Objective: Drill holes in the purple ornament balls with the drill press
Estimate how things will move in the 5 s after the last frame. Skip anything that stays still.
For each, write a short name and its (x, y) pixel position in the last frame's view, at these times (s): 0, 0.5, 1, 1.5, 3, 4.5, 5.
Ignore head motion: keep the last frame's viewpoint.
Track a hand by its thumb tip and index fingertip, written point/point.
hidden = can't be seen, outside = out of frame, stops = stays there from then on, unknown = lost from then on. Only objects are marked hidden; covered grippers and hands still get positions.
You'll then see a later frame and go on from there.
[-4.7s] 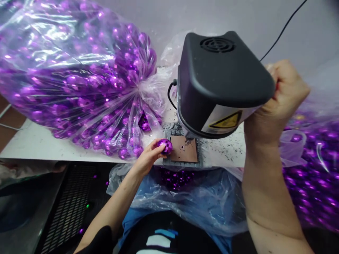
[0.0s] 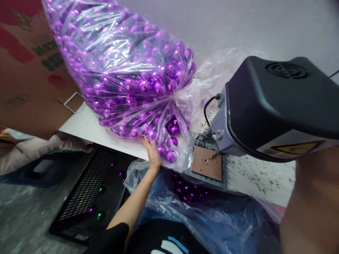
purple ornament ball: hidden hidden (177, 155) (188, 155) (210, 158) stops
left hand: (151, 142)/(145, 135) (178, 156)/(186, 152) (175, 160)/(178, 149) (192, 163)/(191, 146) (211, 164)/(212, 152) (215, 165)/(212, 155) (216, 165)/(212, 157)

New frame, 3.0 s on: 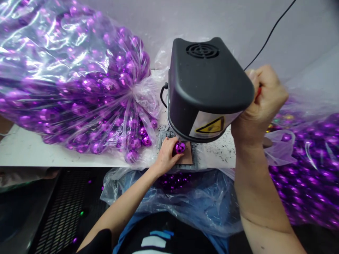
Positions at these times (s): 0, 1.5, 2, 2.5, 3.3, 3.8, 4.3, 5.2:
drill press lever with red knob: (258, 92) hidden hidden hidden (259, 93) (226, 85) (226, 85) (245, 91)
purple ornament ball: hidden hidden hidden hidden hidden hidden (146, 135) (173, 147)
left hand: (181, 152)/(180, 141) (185, 152)/(181, 143) (186, 152)/(182, 146) (184, 150)/(181, 143) (171, 189)/(173, 178) (155, 142)/(155, 132) (152, 135)/(146, 128) (178, 150)/(175, 141)

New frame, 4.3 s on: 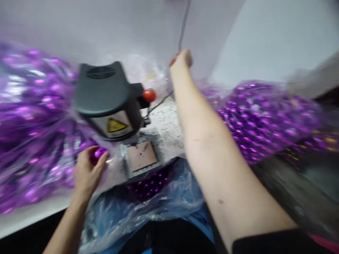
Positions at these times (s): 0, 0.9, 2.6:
drill press lever with red knob: (149, 95) (155, 97) (178, 151)
purple ornament ball: (99, 155) (134, 155) (140, 154)
left hand: (105, 152)/(98, 148) (138, 156)/(134, 150) (146, 157)/(142, 149)
right hand: (205, 81)/(202, 73) (140, 78)/(143, 92) (159, 143)/(158, 145)

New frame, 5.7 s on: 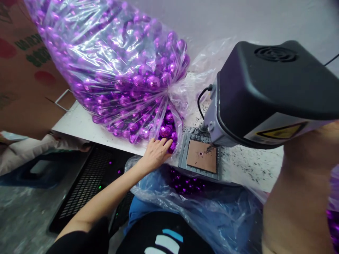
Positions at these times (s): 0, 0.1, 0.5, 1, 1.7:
purple ornament ball: (171, 146) (172, 146) (171, 137) (190, 148) (196, 146)
left hand: (168, 153)/(172, 141) (171, 153)/(173, 142) (174, 144)/(171, 129) (194, 149)/(191, 140) (200, 150)/(197, 139)

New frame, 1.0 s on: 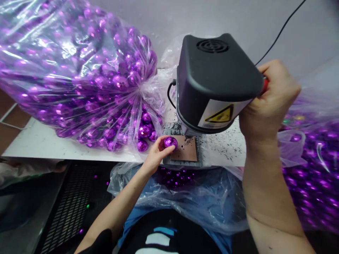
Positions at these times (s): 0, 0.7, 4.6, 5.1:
left hand: (173, 145)/(170, 137) (179, 144)/(176, 134) (179, 194)/(184, 177) (150, 136)/(146, 123)

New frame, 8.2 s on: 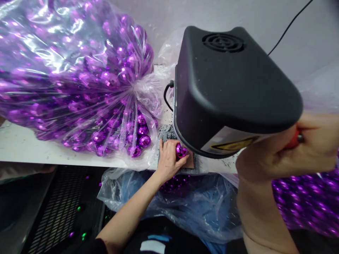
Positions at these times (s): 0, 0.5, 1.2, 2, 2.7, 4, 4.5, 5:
drill press lever with red knob: (291, 140) (255, 174) (235, 172) (269, 127) hidden (286, 98) stops
purple ornament ball: hidden hidden hidden hidden (141, 144) (179, 151) (175, 147) (181, 149)
left hand: (185, 155)/(182, 146) (185, 154)/(183, 146) (186, 155)/(183, 148) (186, 154)/(182, 143) (148, 149)/(148, 142) (185, 156)/(182, 144) (180, 151)/(176, 140) (185, 154)/(182, 146)
right hand: (274, 120)/(259, 120) (237, 161)/(233, 157) (231, 168)/(226, 160) (275, 129)/(253, 123) (282, 80)/(254, 95) (303, 72)/(260, 97) (289, 72)/(262, 99) (288, 71)/(259, 99)

